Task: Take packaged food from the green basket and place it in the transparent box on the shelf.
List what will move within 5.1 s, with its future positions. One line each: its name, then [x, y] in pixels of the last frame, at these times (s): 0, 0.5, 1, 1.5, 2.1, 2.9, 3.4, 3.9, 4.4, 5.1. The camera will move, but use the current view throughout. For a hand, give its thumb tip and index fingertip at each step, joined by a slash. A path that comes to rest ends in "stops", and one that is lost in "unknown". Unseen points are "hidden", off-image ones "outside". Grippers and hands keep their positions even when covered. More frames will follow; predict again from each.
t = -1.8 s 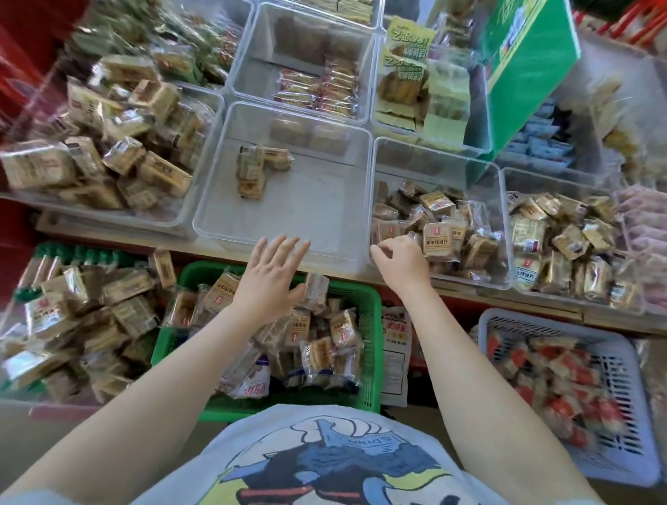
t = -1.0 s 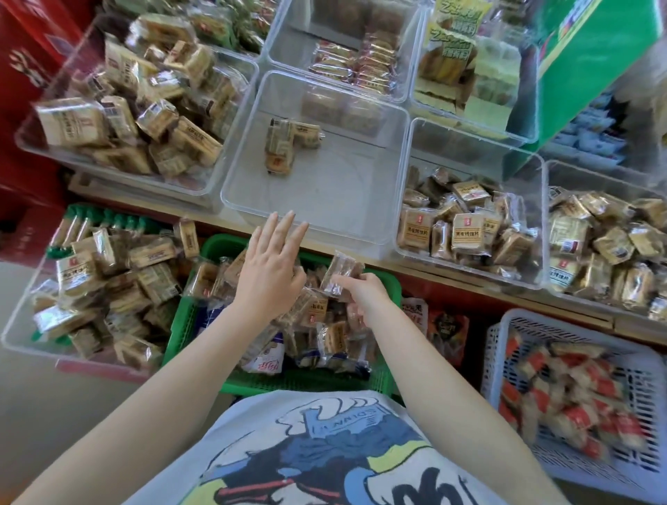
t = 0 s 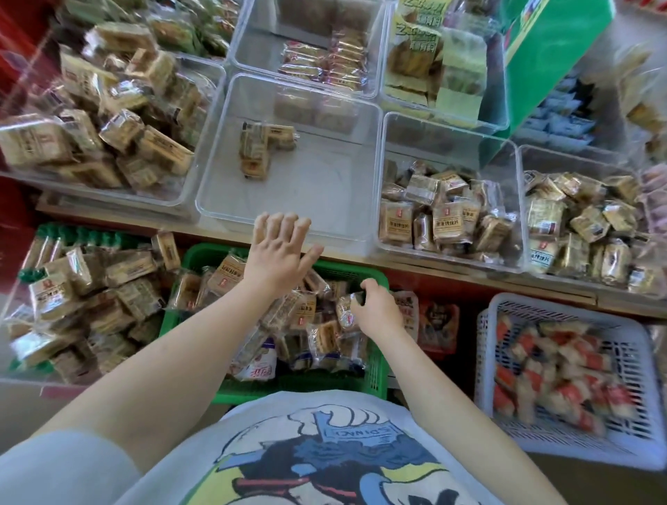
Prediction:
clear-wrapped brown cracker pack: [349, 312] [374, 257] [406, 197] [404, 192] [404, 192] hidden hidden hidden hidden hidden
clear-wrapped brown cracker pack: [279, 310] [279, 310] [279, 310] [279, 310] [301, 300] [415, 183] [400, 179] stops
clear-wrapped brown cracker pack: [302, 310] [302, 310] [302, 310] [302, 310] [302, 310] [302, 310] [302, 310] [311, 307] [363, 276] [438, 164]
right hand: [354, 300]/[363, 286] [378, 261]/[381, 253] [394, 232]/[404, 207] [296, 296]/[310, 280] [310, 294]/[316, 289] [410, 192]/[446, 174] [355, 267]/[352, 267] [323, 298]/[338, 294] [376, 261]/[366, 260] [404, 224]/[397, 222]

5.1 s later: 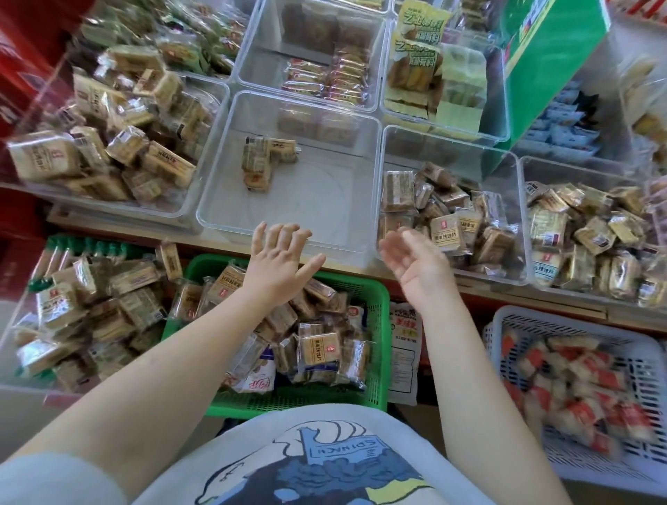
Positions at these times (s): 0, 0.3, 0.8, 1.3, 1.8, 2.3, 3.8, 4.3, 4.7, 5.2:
clear-wrapped brown cracker pack: [320, 291] [319, 290] [318, 293] [431, 207] [432, 212] stops
clear-wrapped brown cracker pack: [320, 349] [320, 349] [320, 349] [320, 349] [320, 349] [317, 346] [403, 235] stops
clear-wrapped brown cracker pack: [336, 302] [336, 302] [336, 302] [336, 302] [336, 302] [336, 302] [332, 302] [337, 294] [428, 207] [421, 185]
left hand: [320, 253]/[306, 235] [319, 255]/[306, 234] [317, 255]/[305, 234] [319, 253]/[307, 232] [319, 257]/[306, 234] [318, 259]/[305, 234] [318, 259]/[305, 233] [317, 252]/[304, 235] [318, 250]/[307, 235] [300, 253]/[297, 233]
right hand: [401, 236]/[394, 234] [329, 291]/[333, 295] [331, 299]/[332, 290] [433, 218]/[444, 226] [344, 286]/[340, 292] [313, 343]/[324, 332] [341, 303]/[353, 304] [342, 291]/[346, 294] [437, 220]/[444, 219] [390, 242]/[388, 242]

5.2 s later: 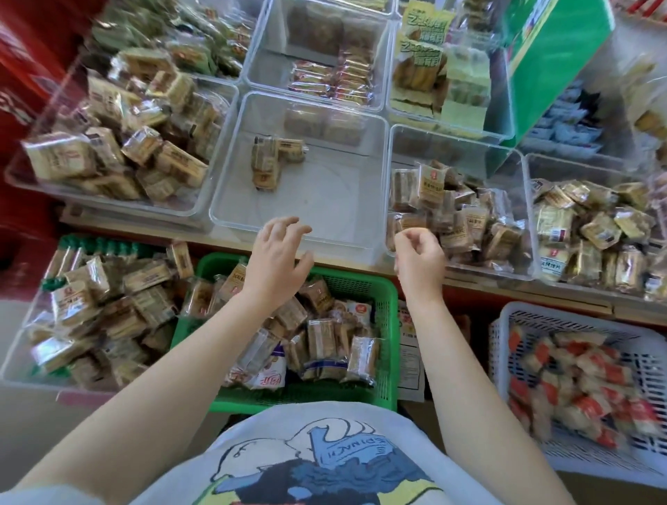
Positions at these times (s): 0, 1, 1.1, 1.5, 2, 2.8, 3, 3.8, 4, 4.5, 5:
clear-wrapped brown cracker pack: [428, 185] [428, 185] [428, 185] [428, 185] [428, 185] [428, 185] [428, 185] [428, 185] [420, 174] [414, 148] [421, 153]
clear-wrapped brown cracker pack: [290, 313] [306, 288] [334, 274] [476, 183] [467, 192] [471, 197] stops
clear-wrapped brown cracker pack: [236, 281] [236, 281] [236, 281] [236, 281] [236, 281] [254, 273] [302, 276] hidden hidden hidden hidden
left hand: [311, 250]/[307, 230] [295, 302]/[296, 270] [317, 293]/[324, 257] [381, 243]/[372, 209] [386, 250]/[373, 221] [248, 293]/[238, 257] [286, 295]/[291, 248] [392, 205]/[377, 178] [390, 207]/[377, 180] [392, 208]/[378, 180] [331, 229]/[329, 222]
right hand: [400, 238]/[398, 238] [309, 297]/[319, 254] [324, 292]/[324, 253] [484, 194]/[485, 176] [434, 221]/[459, 187] [312, 286]/[306, 297] [307, 247]/[303, 250] [409, 199]/[416, 172] [405, 192]/[419, 159] [402, 164]/[405, 151] [410, 249]/[401, 254]

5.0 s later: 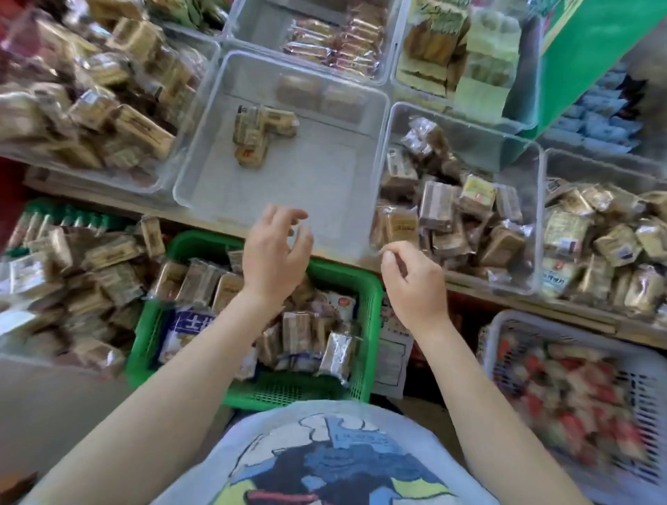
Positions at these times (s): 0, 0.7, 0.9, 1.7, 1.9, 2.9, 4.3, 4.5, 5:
clear-wrapped brown cracker pack: [228, 292] [269, 292] [281, 292] [416, 199] stops
clear-wrapped brown cracker pack: [259, 299] [259, 299] hidden hidden hidden [322, 264] [487, 166] stops
clear-wrapped brown cracker pack: [227, 345] [227, 345] [227, 345] [227, 345] [227, 345] hidden hidden [222, 338] [238, 312]
left hand: [303, 224]/[303, 216] [257, 305]/[254, 294] [278, 299]/[280, 286] [275, 259]/[281, 251] [240, 297]/[230, 264] [298, 290]/[310, 234] [246, 314]/[241, 298] [224, 337]/[204, 311] [224, 333]/[226, 291]
right hand: [392, 254]/[382, 258] [316, 305]/[308, 311] [299, 306]/[310, 276] [364, 248]/[354, 246] [314, 292]/[303, 296] [289, 267]/[298, 254] [317, 313]/[311, 317] [283, 327]/[282, 330] [248, 325]/[250, 277]

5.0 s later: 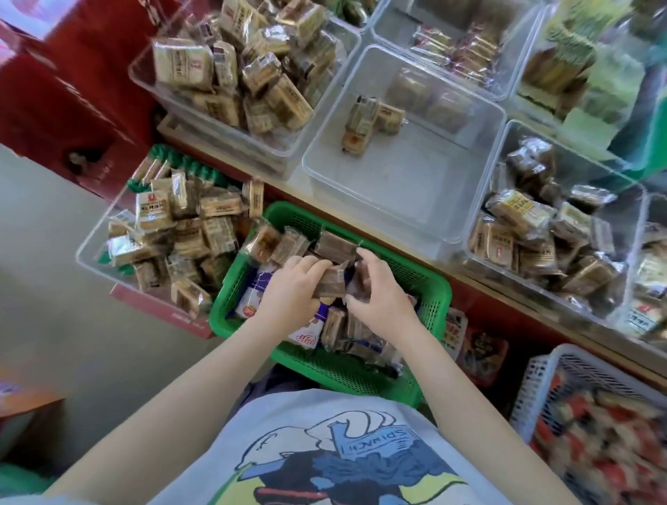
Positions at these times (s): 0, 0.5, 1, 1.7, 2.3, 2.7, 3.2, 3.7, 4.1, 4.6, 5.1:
clear-wrapped brown cracker pack: [329, 281] [533, 253] [570, 243] [565, 247] stops
clear-wrapped brown cracker pack: [290, 247] [290, 247] [290, 247] [303, 244] [519, 242] [621, 225] [617, 216] stops
clear-wrapped brown cracker pack: [363, 319] [363, 319] [363, 319] [363, 319] [363, 319] [365, 319] [366, 319] [368, 318] [396, 296] [629, 232] [575, 195]
left hand: [316, 297]/[324, 259] [451, 253]/[456, 200] [454, 258]/[453, 228] [304, 263]/[287, 234] [500, 244]/[498, 201] [522, 271]/[505, 209] [505, 245]/[502, 220] [370, 339]/[370, 291] [398, 316]/[403, 265] [508, 277]/[492, 210] [484, 248]/[480, 223]
right hand: [347, 293]/[355, 250] [524, 269]/[562, 246] [565, 265]/[586, 258] [351, 267]/[349, 260] [550, 245]/[550, 239] [656, 232]/[650, 232] [603, 267]/[597, 254] [418, 304]/[408, 305] [435, 296]/[424, 297] [635, 232]/[643, 222] [580, 223]/[568, 216]

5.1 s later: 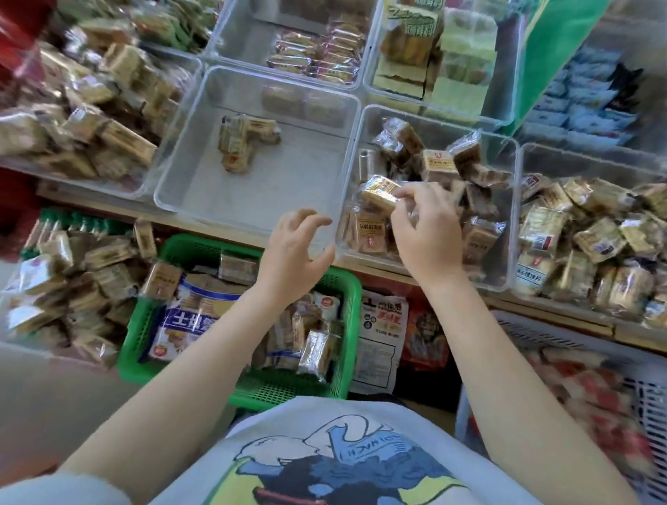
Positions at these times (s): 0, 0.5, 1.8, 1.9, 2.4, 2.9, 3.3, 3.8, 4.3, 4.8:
clear-wrapped brown cracker pack: hidden [280, 285] [398, 163] [395, 161] [399, 170] stops
clear-wrapped brown cracker pack: [279, 335] [279, 335] [279, 335] [279, 335] [289, 325] [300, 314] [392, 251] [448, 257] [453, 255] [453, 255]
clear-wrapped brown cracker pack: [303, 329] [303, 329] [303, 329] [303, 329] [303, 329] [303, 329] [303, 329] [303, 329] [303, 329] [288, 307]
left hand: [333, 244]/[328, 220] [286, 302]/[269, 264] [322, 219]/[319, 203] [311, 227]/[310, 213] [319, 350]/[306, 326] [317, 330]/[305, 307] [376, 254]/[366, 238] [371, 257]/[370, 254] [276, 304]/[276, 303] [273, 315]/[267, 299]
right hand: [405, 201]/[399, 195] [327, 317]/[325, 321] [401, 174]/[403, 163] [396, 173]/[398, 154] [346, 320]/[341, 314] [343, 319]/[339, 309] [395, 266]/[404, 247] [464, 265]/[458, 238] [323, 314]/[321, 311] [288, 301]/[310, 296]

